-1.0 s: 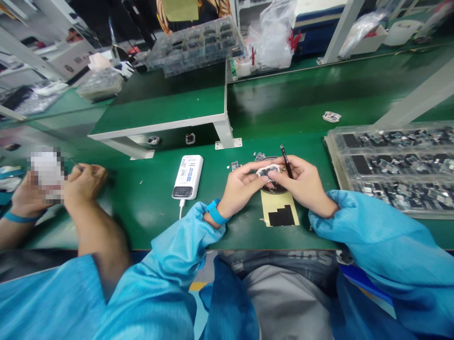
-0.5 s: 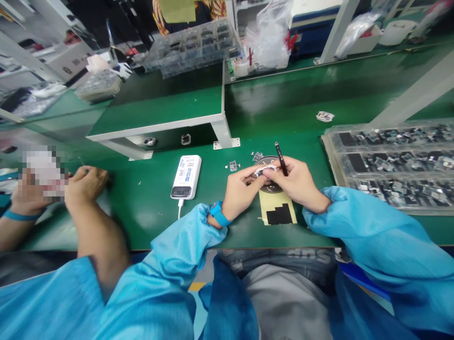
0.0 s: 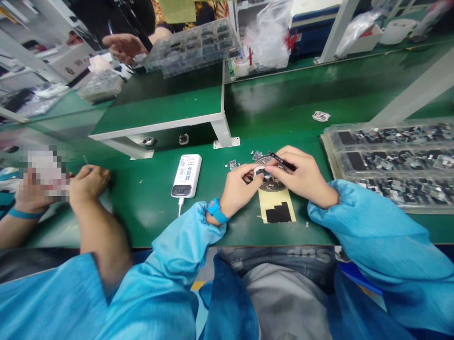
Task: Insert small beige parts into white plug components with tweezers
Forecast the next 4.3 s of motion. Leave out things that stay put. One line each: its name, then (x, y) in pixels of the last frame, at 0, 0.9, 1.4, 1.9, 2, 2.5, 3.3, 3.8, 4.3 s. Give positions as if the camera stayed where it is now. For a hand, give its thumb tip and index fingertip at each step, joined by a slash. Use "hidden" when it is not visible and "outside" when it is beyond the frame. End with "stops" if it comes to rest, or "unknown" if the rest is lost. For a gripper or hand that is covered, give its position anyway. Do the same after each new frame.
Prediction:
black tweezers: (281, 161) (281, 159) (281, 164) (284, 158) (290, 154) (282, 181) (281, 182) (302, 161) (298, 166)
white plug component: (261, 173) (262, 142) (247, 130) stops
white plug component: hidden (209, 130) (209, 130) (228, 143) (233, 146) (264, 165) (260, 180) stops
left hand: (262, 175)/(265, 168) (260, 142)/(264, 135) (230, 145)/(232, 152) (217, 131)/(207, 133) (214, 138)/(203, 139) (273, 181)/(268, 157) (272, 176)/(260, 171) (269, 174)/(261, 173) (268, 179)/(265, 175)
right hand: (270, 167)/(268, 166) (273, 164)/(274, 165) (275, 168)/(274, 166) (277, 162)/(283, 173) (280, 161)/(285, 173) (273, 196)/(276, 194) (272, 198)/(275, 194) (281, 177)/(283, 175) (277, 177)/(274, 174)

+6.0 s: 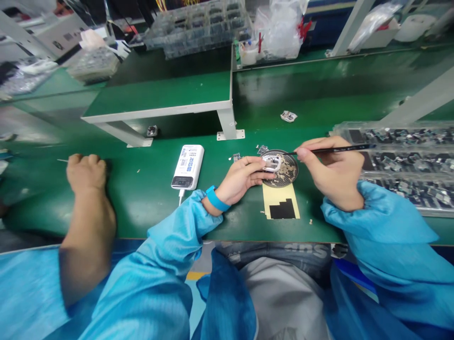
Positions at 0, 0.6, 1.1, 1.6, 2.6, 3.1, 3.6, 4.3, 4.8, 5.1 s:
black tweezers: (332, 149) (410, 117) (404, 101) (296, 158) (294, 157) (295, 157) (295, 156) (297, 157) stops
white plug component: (272, 163) (260, 165) (267, 171) (265, 164) (270, 166) (270, 165) (270, 167) (269, 167) (271, 167) (273, 167)
small circuit board: hidden hidden (366, 120) (269, 169) (271, 166) (271, 165) (270, 168) (272, 167) (274, 167) (276, 167)
left hand: (267, 161)/(264, 161) (274, 169)/(269, 160) (263, 173)/(274, 165) (269, 176)/(269, 152) (280, 178)/(273, 155) (280, 177)/(273, 156) (279, 177)/(275, 157) stops
right hand: (298, 153)/(304, 151) (383, 131)/(395, 126) (368, 117)/(380, 104) (275, 170)/(279, 171) (277, 167)/(283, 176) (277, 168)/(282, 174) (277, 167)/(282, 175) (278, 168)/(279, 160) (277, 169)/(281, 160) (277, 172)/(282, 160)

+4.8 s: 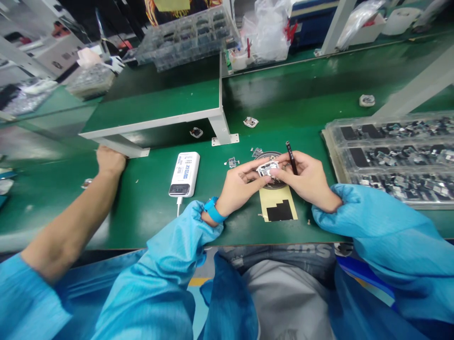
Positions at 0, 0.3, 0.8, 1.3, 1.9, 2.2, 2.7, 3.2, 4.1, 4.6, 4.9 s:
black tweezers: (292, 160) (291, 160) (282, 163) (284, 161) (284, 173) (281, 173) (291, 161) (282, 182) (306, 165) (317, 160) (324, 161)
white plug component: (268, 169) (270, 169) (268, 171) (268, 171) (266, 174) (267, 167) (258, 122) stops
white plug component: (250, 122) (250, 122) (250, 122) (250, 122) (250, 122) (250, 122) (258, 135) (265, 147) (251, 169) (257, 174) (256, 170)
left hand: (273, 180)/(270, 159) (274, 180)/(271, 160) (271, 177)/(273, 162) (271, 176)/(275, 167) (265, 177)/(273, 168) (265, 169)/(272, 159) (254, 122)/(250, 109) (266, 151)/(271, 137) (263, 176)/(271, 155) (271, 183)/(274, 159) (275, 183)/(269, 151)
right hand: (270, 172)/(275, 163) (270, 175)/(275, 163) (266, 175)/(267, 169) (267, 173)/(272, 172) (276, 176)/(272, 172) (278, 175)/(273, 171) (285, 163)/(283, 167) (269, 197)/(270, 195) (285, 178)/(290, 175) (291, 168)/(299, 163) (299, 166)/(307, 162)

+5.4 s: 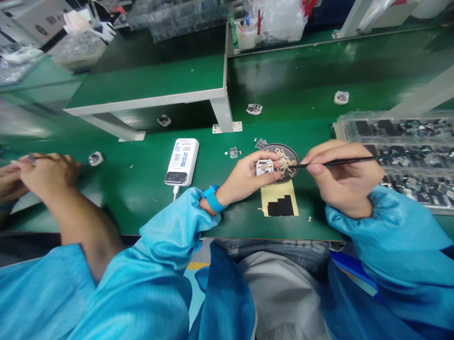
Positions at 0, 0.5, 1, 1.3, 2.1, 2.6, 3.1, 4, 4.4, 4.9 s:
black tweezers: (333, 162) (320, 163) (317, 165) (323, 161) (334, 144) (436, 113) (432, 85) (292, 153) stops
white plug component: (265, 167) (266, 172) (266, 172) (266, 171) (265, 164) (258, 162) (259, 162) (267, 158) (270, 156) (272, 156)
small circuit board: hidden hidden hidden hidden hidden hidden (390, 113) (273, 163) (271, 160) (272, 159)
left hand: (283, 176)/(281, 159) (275, 168)/(281, 159) (275, 169)/(282, 157) (274, 168)/(282, 157) (271, 164)/(275, 149) (269, 157)/(265, 147) (268, 160)/(261, 150) (261, 158)/(269, 149) (268, 170)/(274, 146) (272, 167)/(276, 146)
right hand: (307, 168)/(315, 163) (285, 171)/(288, 167) (282, 172)/(286, 169) (285, 173)/(289, 167) (332, 143)/(314, 160) (411, 131)/(426, 124) (402, 104)/(396, 99) (278, 162)/(279, 173) (275, 161)/(281, 178) (276, 160)/(283, 176)

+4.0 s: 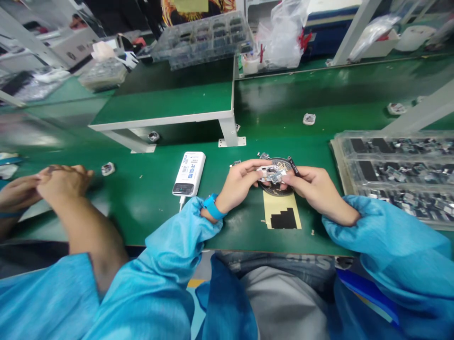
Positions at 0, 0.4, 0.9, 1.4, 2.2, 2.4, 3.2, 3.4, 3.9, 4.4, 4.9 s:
black tweezers: (294, 168) (291, 171) (290, 168) (299, 165) (297, 164) (296, 163) (288, 173) (290, 166) (299, 165) (291, 186) (286, 192)
white plug component: (272, 174) (274, 172) (275, 172) (274, 172) (280, 176) (278, 176) (273, 174) (274, 156) (263, 139) (253, 123) (253, 123)
white plug component: (309, 119) (309, 119) (309, 119) (309, 119) (309, 119) (309, 119) (309, 119) (309, 119) (309, 119) (278, 160) (268, 184)
left hand: (265, 172)/(272, 163) (271, 183)/(277, 162) (275, 181)/(279, 162) (276, 180)/(276, 160) (280, 179)/(282, 169) (279, 177)/(281, 169) (271, 178)/(280, 168) (268, 158)/(274, 148) (290, 125)/(277, 118) (274, 169)/(272, 153) (272, 178)/(276, 172)
right hand: (281, 176)/(282, 186) (279, 176)/(284, 191) (279, 175)/(286, 189) (277, 176)/(285, 175) (273, 175)/(283, 177) (273, 175)/(282, 176) (281, 176)/(277, 172) (284, 170)/(284, 168) (294, 164)/(287, 168) (278, 201)/(278, 199) (275, 206)/(276, 202)

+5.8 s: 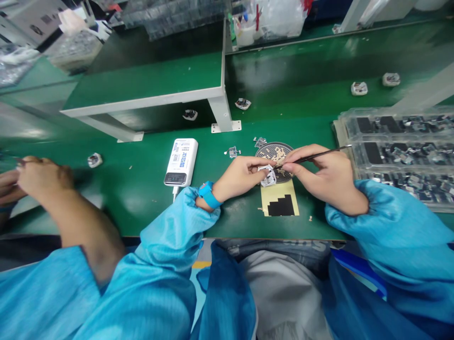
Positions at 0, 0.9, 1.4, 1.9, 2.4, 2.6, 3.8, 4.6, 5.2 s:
black tweezers: (312, 157) (318, 158) (311, 155) outside (408, 139) (411, 138) (292, 153) (295, 148) (296, 145)
white plug component: (267, 176) (268, 173) (268, 172) (269, 170) (271, 173) (270, 172) (270, 156) (272, 157) (279, 158)
left hand: (269, 173)/(277, 165) (267, 172)/(279, 163) (267, 169)/(276, 160) (262, 172)/(273, 161) (266, 173)/(276, 163) (265, 173)/(276, 162) (265, 164)/(274, 147) (274, 165)/(274, 146) (276, 164)/(278, 149)
right hand: (285, 164)/(285, 163) (288, 169)/(288, 165) (287, 167)/(290, 165) (424, 137)/(406, 138) (395, 156)/(410, 149) (399, 156)/(412, 150) (273, 164)/(282, 176) (273, 166)/(280, 151) (271, 160)/(276, 158)

